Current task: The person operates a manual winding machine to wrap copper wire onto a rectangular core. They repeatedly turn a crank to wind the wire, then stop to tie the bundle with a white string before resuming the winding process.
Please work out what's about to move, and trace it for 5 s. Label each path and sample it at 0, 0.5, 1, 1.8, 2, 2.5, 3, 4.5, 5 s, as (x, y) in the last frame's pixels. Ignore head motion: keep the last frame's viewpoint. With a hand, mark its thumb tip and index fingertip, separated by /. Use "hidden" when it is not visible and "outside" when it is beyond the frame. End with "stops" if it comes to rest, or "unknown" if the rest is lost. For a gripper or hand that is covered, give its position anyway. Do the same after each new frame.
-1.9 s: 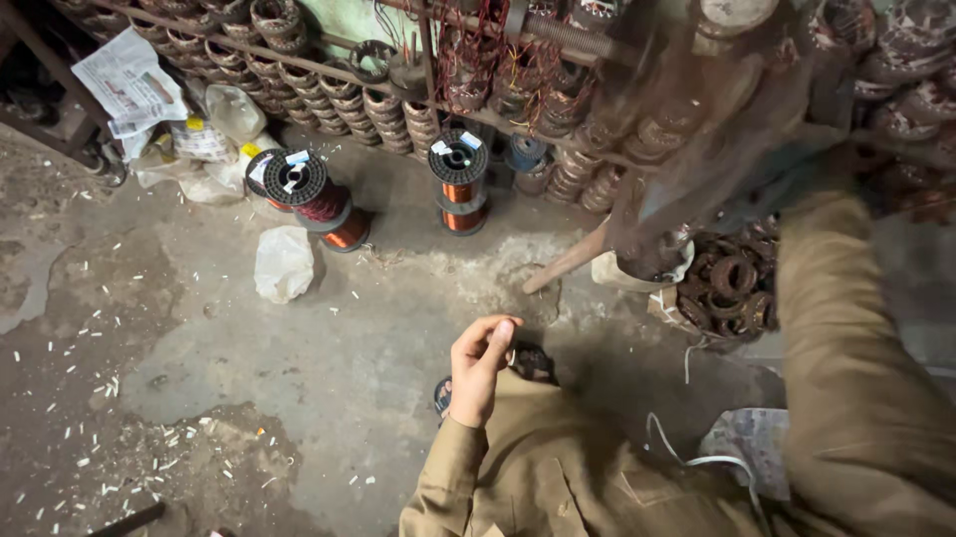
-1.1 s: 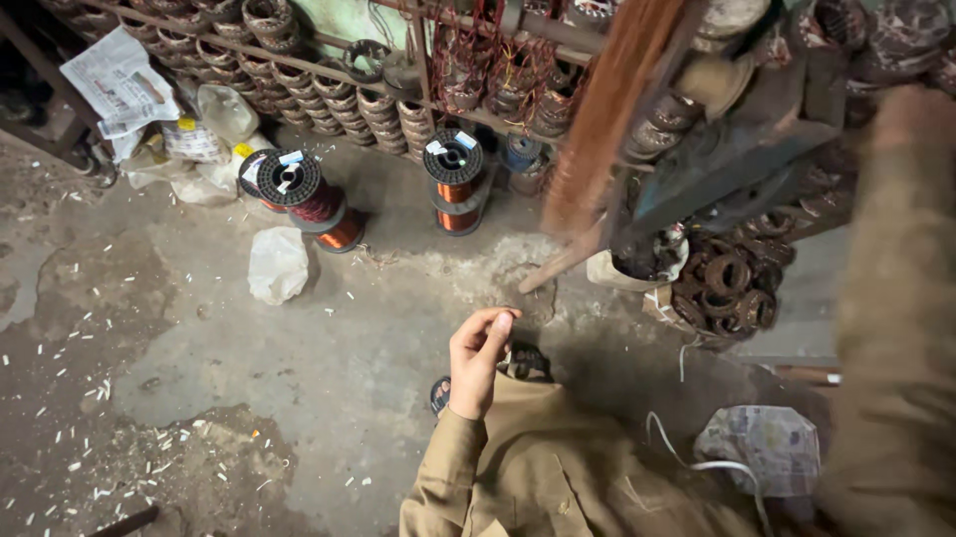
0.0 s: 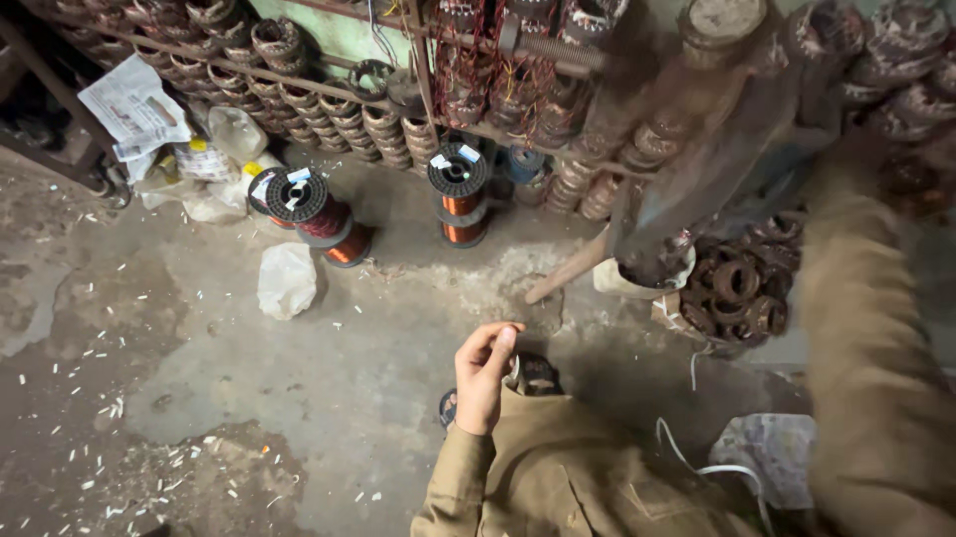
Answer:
metal crank handle: (729, 269) (744, 269) hidden hidden hidden (733, 272) hidden (715, 262) (851, 158)
winding frame with copper wire coil: (657, 112) (651, 87) (631, 85) (662, 110) (648, 121) (612, 112) (619, 105) (675, 128) (663, 129)
right hand: (795, 144)/(817, 133) (757, 297)/(775, 291) (771, 141)/(810, 131) (857, 151)/(878, 143) (787, 140)/(808, 135) (741, 298)/(763, 290) (805, 143)/(838, 119) (706, 291)/(722, 278) (855, 140)/(873, 133)

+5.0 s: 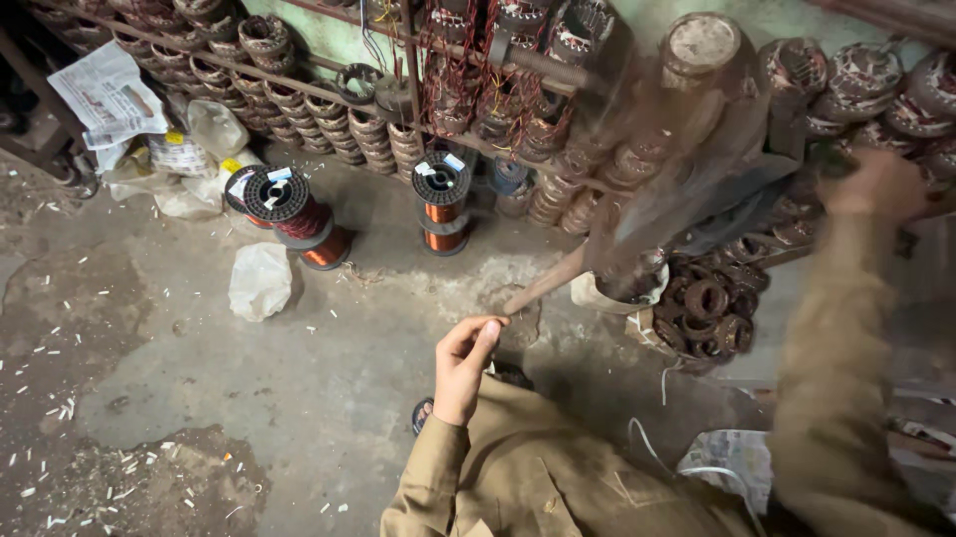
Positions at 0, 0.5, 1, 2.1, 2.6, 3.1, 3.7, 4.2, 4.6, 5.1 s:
metal crank handle: (814, 186) (678, 264) (840, 207) (799, 271) (751, 282) (711, 292) (723, 288) (734, 284) (722, 285) (708, 285)
winding frame with copper wire coil: (642, 149) (644, 150) (602, 130) (657, 148) (603, 114) (604, 99) (594, 131) (592, 127) (597, 121) (639, 146)
right hand: (818, 170)/(834, 165) (676, 277)/(685, 268) (839, 216)/(846, 211) (802, 290)/(814, 267) (731, 198)/(741, 186) (727, 333)/(740, 316) (724, 200)/(743, 192) (766, 322)/(783, 307) (773, 184)/(792, 170) (725, 328)/(738, 317)

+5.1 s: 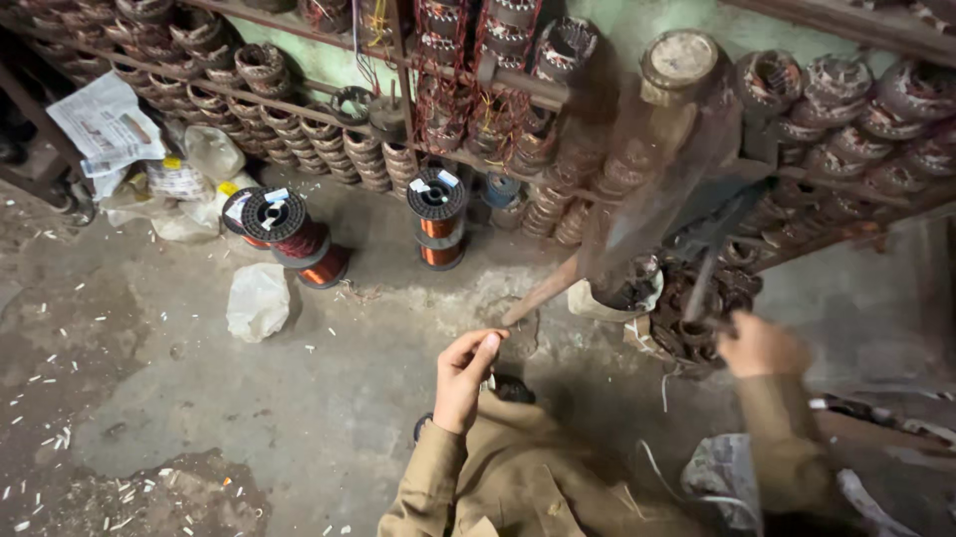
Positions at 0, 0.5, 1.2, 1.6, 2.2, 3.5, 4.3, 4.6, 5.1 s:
metal crank handle: (701, 289) (742, 270) (808, 238) (774, 257) (725, 284) (723, 285) hidden hidden (659, 269)
winding frame with copper wire coil: (627, 157) (621, 143) (622, 152) (585, 151) (641, 156) (620, 100) (600, 113) (600, 122) (602, 133)
left hand: (496, 342)/(505, 339) (496, 340)/(505, 337) (492, 332)/(501, 328) (492, 341)/(501, 338) (494, 334)/(504, 330) (491, 327)/(501, 324) (499, 319)/(508, 314) stops
right hand: (720, 331)/(732, 319) (742, 168)/(754, 154) (806, 262)/(823, 244) (700, 188)/(719, 182) (722, 307)/(745, 310) (723, 310)/(739, 299) (732, 184)/(755, 165) (678, 219)/(698, 202) (652, 268)/(672, 248)

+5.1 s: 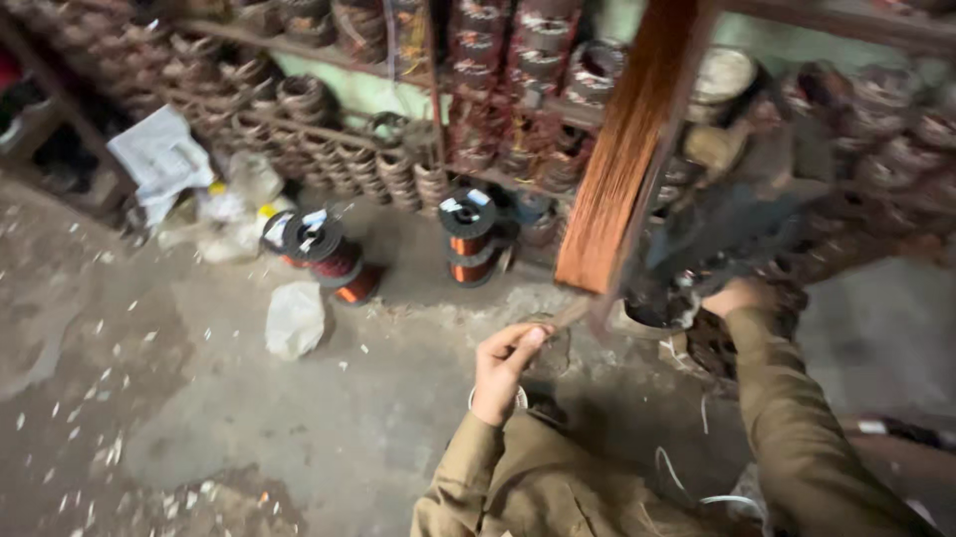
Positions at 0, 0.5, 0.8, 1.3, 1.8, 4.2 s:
metal crank handle: (699, 286) (715, 297) (751, 277) (751, 277) (751, 277) hidden
winding frame with copper wire coil: (635, 149) (639, 151) (642, 136) (587, 165) (616, 165) hidden
left hand: (538, 335)/(547, 330) (533, 348)/(545, 345) (526, 370)/(537, 370) (516, 383)/(517, 368) (567, 209)/(563, 182) unknown
right hand: (692, 285)/(712, 264) (697, 304)/(714, 286) (636, 319)/(653, 293) (546, 283)/(545, 304) (560, 290)/(564, 292) outside

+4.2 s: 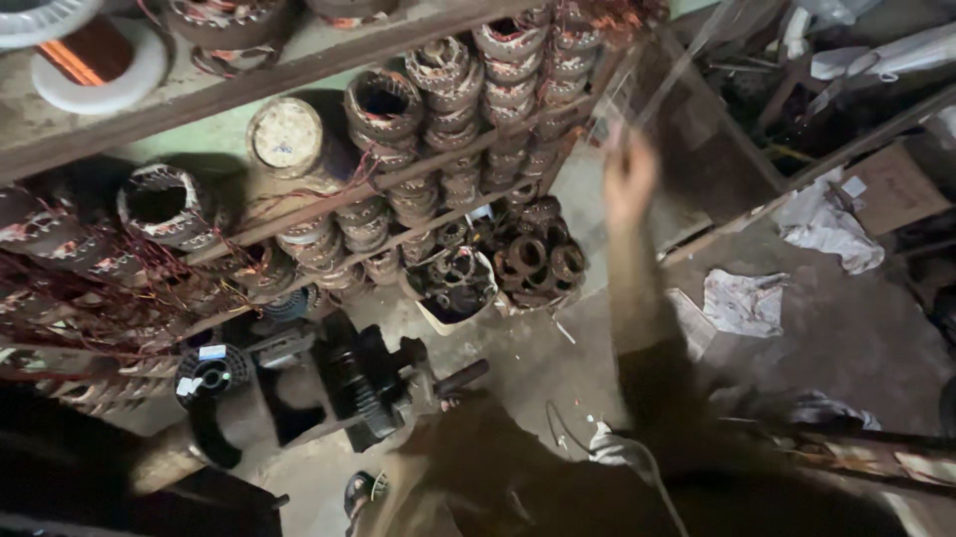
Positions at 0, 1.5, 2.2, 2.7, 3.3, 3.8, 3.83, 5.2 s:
white string: (645, 116) (202, 509) (195, 496) (194, 508) outside outside outside outside
right hand: (624, 128)/(618, 131) outside outside outside outside/(276, 508) (94, 529)/(120, 517) (87, 531)/(115, 517) outside

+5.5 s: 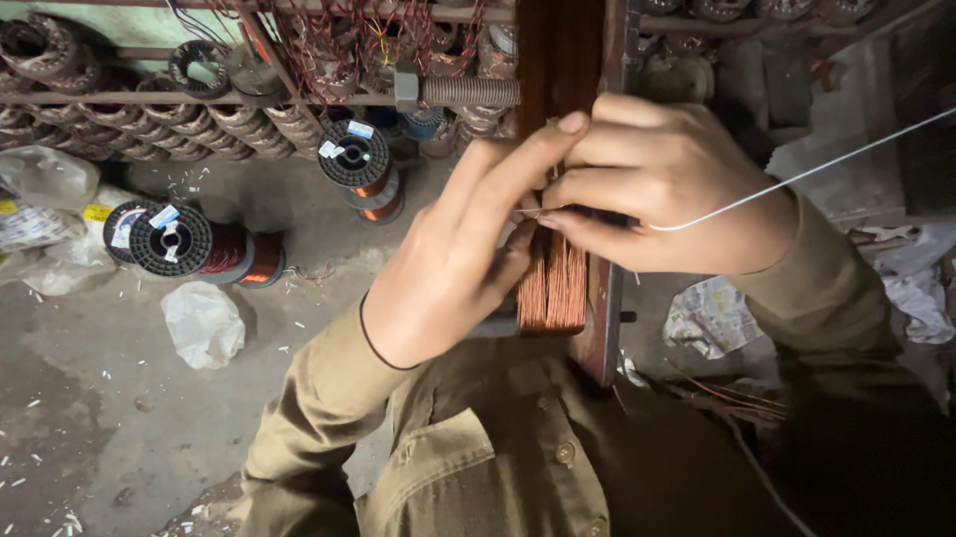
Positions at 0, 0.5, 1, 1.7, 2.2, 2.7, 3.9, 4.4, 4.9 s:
white string: (650, 228) (628, 243) (627, 247) (640, 246) (658, 182) (625, 154) (602, 226) (600, 225) (614, 213)
left hand: (523, 244)/(566, 129) (503, 185)/(505, 138) (515, 189)/(521, 170) (485, 178)/(493, 179) (549, 189)/(560, 121) (538, 210)/(542, 116) (501, 217)/(486, 127) (517, 188)/(529, 171) (500, 182)/(506, 178)
right hand: (559, 220)/(565, 204) (541, 199)/(556, 189) (542, 191)/(563, 188) (565, 201)/(594, 202) (605, 175)/(581, 158) (597, 135)/(574, 111) (547, 195)/(530, 177) (545, 188)/(536, 177) (569, 227)/(599, 204)

